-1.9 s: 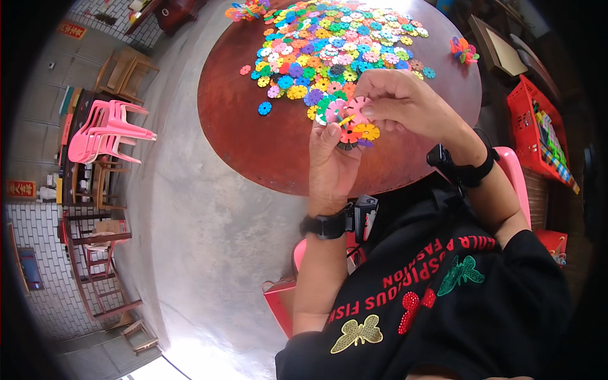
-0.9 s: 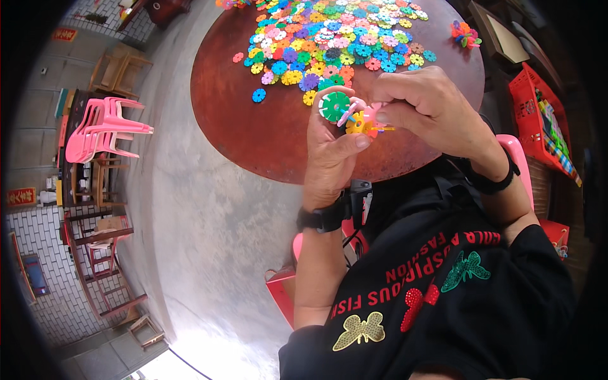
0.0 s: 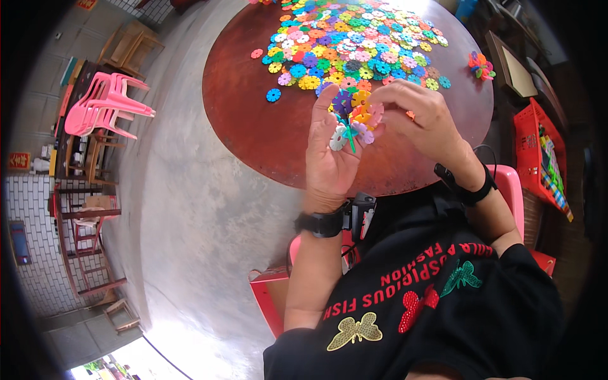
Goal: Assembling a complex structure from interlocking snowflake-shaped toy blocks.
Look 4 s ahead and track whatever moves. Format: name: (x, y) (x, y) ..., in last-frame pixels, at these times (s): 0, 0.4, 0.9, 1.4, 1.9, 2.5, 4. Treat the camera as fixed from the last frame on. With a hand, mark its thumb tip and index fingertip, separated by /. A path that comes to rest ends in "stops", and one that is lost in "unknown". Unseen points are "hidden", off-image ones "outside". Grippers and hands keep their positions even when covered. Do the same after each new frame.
multicolored snowflake block assembly: (352, 120) (357, 115) (369, 125) (373, 131) (369, 133) (357, 119) (357, 130)
pink snowflake disc: (375, 114) (378, 109) (381, 105) (379, 112) (373, 112) (355, 98) (347, 107)
orange snowflake disc: (410, 114) (410, 114) (410, 114) (410, 114) (410, 114) (410, 114) (390, 99)
left hand: (317, 109)/(336, 83) (359, 116)/(345, 81) (350, 109)/(359, 96) (364, 109)/(368, 102) (356, 107)/(363, 108) (308, 102)/(349, 91) (319, 104)/(365, 96)
right hand: (385, 108)/(379, 101) (385, 99)/(382, 89) (390, 99)/(390, 96) (384, 105)/(386, 103) (380, 107)/(385, 106) (389, 99)/(383, 97) (399, 97)/(405, 87)

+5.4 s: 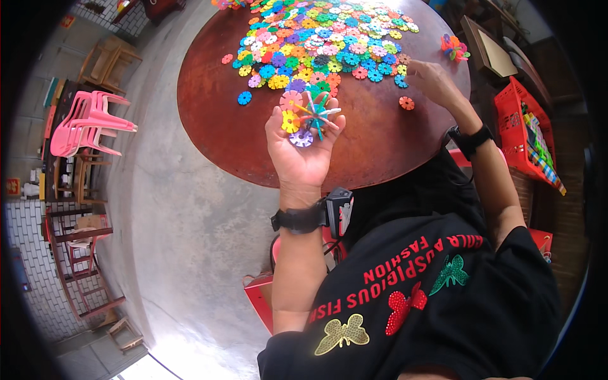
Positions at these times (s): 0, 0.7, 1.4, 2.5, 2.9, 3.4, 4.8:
multicolored snowflake block assembly: (310, 117) (321, 116) (321, 118) (338, 121) (340, 121) (353, 133) (321, 126)
pink snowflake disc: (291, 101) (308, 96) (309, 97) (329, 101) (331, 99) (341, 113) (298, 122)
light blue snowflake disc: (401, 81) (406, 84) (357, 83) (346, 98) (351, 94) (359, 107) (303, 104)
left hand: (275, 102)/(306, 91) (287, 97)/(319, 85) (281, 99)/(323, 86) (313, 103)/(337, 92) (312, 102)/(338, 91) (327, 100)/(366, 108) (277, 102)/(322, 87)
right hand: (411, 76)/(414, 72) (410, 84)/(411, 75) (368, 78)/(365, 66) (353, 96)/(363, 88) (355, 98)/(364, 91) (364, 103)/(369, 96) (408, 79)/(409, 69)

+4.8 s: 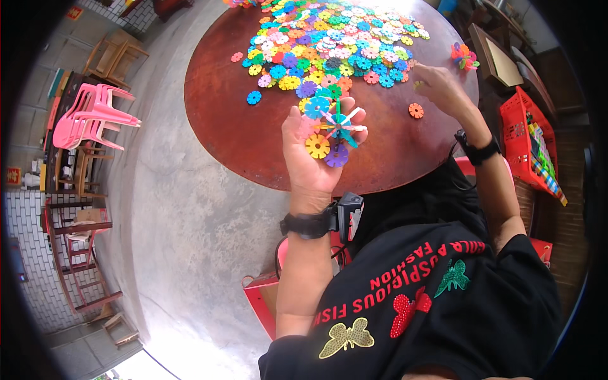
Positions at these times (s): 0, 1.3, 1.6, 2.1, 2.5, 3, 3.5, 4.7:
multicolored snowflake block assembly: (332, 130) (343, 134) (346, 134) (351, 141) (352, 142) (365, 150) (361, 150) (334, 126)
pink snowflake disc: (308, 125) (321, 126) hidden hidden hidden hidden hidden hidden
light blue snowflake disc: (316, 107) (335, 109) (339, 112) (341, 118) (347, 120) (353, 126) (343, 130) hidden
yellow-green snowflake disc: (418, 84) (361, 103) (363, 106) (361, 112) (366, 118) (373, 120) (365, 123) (316, 105)
brown snowflake disc: (419, 67) (419, 67) (419, 67) (419, 67) (419, 67) (419, 67) (419, 67) (406, 78)
left hand: (288, 104)/(333, 91) (303, 100)/(348, 94) (314, 104)/(348, 96) (322, 111)/(351, 104) (326, 113)/(354, 108) (362, 121)/(371, 119) (358, 124)/(365, 116) (319, 108)/(325, 93)
right hand: (418, 86)/(419, 75) (372, 97)/(373, 90) (373, 100)/(378, 95) (368, 107)/(377, 103) (370, 115)/(375, 111) (375, 116)/(374, 109) (383, 99)/(379, 92) (411, 87)/(407, 73)

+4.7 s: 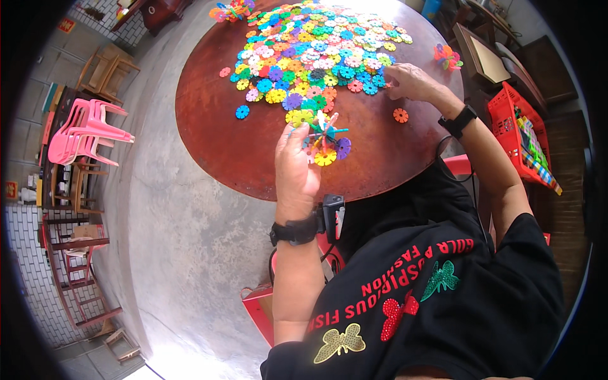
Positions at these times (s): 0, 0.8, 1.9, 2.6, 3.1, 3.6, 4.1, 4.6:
multicolored snowflake block assembly: (320, 137) (319, 133) (322, 138) (336, 140) (338, 138) (312, 132) (316, 131) (326, 134)
pink snowflake disc: hidden hidden (307, 151) hidden hidden (294, 150) (305, 149) (309, 148)
light blue snowflake disc: hidden (292, 132) (301, 136) (318, 136) (305, 135) (292, 134) (294, 136) (306, 132)
yellow-green snowflake disc: (300, 118) (300, 116) (308, 118) (327, 118) (328, 114) (294, 115) (297, 116) (311, 114)
brown snowflake disc: (390, 85) (393, 97) stops
teal snowflake disc: hidden hidden (382, 82) (347, 111) (349, 109) (411, 94) hidden hidden
left hand: (304, 120)/(310, 106) (303, 120)/(311, 107) (287, 114)/(312, 105) (307, 114)/(327, 111) (314, 114)/(330, 111) (282, 116)/(300, 103) (282, 113)/(304, 104) (294, 111)/(320, 105)
right hand: (395, 93)/(391, 80) (389, 82)/(379, 72) (385, 77)/(385, 73) (354, 104)/(348, 97) (358, 101)/(354, 96) (414, 86)/(412, 82) (357, 85)/(362, 77) (364, 84)/(364, 74)

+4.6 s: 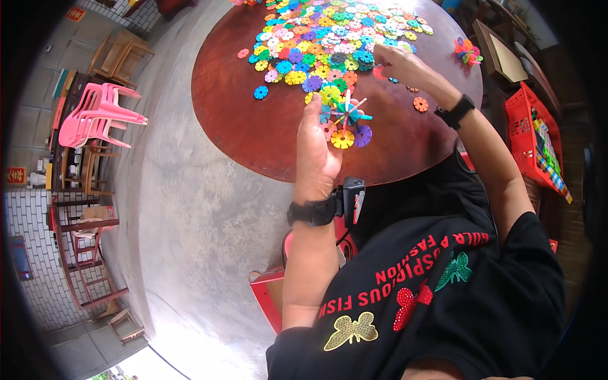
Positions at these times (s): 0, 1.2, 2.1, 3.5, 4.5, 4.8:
multicolored snowflake block assembly: (344, 117) (354, 127) (356, 131) (365, 137) (341, 121) (337, 120)
pink snowflake disc: (327, 130) hidden hidden (358, 159) (348, 142) (344, 142)
light blue snowflake disc: (324, 114) (328, 114) (334, 117) (344, 145) (330, 139) (325, 139)
yellow-green snowflake disc: (330, 96) (344, 103) (349, 106) (344, 124) (318, 123) (314, 123)
coral red snowflake disc: (379, 72) (369, 103) (369, 107) (361, 113) (322, 102) (318, 102)
left hand: (312, 91)/(338, 87) (343, 103)/(356, 100) (351, 106)/(362, 107) (332, 95)/(370, 101) (304, 91)/(326, 86) (300, 93)/(323, 89)
right hand: (382, 69)/(382, 60) (374, 97)/(372, 88) (373, 97)/(380, 93) (354, 96)/(347, 91) (419, 69)/(414, 62) (403, 59)/(402, 55)

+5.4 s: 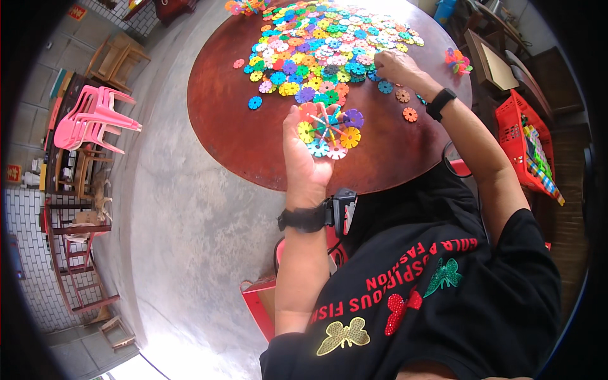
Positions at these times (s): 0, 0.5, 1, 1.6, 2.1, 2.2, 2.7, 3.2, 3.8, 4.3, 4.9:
light pink snowflake disc: hidden hidden hidden hidden (365, 56) (365, 56) (369, 59) (375, 80) (372, 85) (372, 85) hidden
teal snowflake disc: hidden hidden hidden hidden hidden hidden hidden hidden hidden (353, 65) (337, 96)
right hand: (379, 68)/(381, 64) (362, 67)/(360, 57) (369, 69)/(369, 63) (393, 72)/(393, 71) (362, 54)/(363, 47) (361, 55)/(365, 48) (367, 57)/(372, 55) (379, 74)/(384, 75) (351, 61)/(354, 55) (356, 64)/(357, 57) (346, 96)/(346, 87)

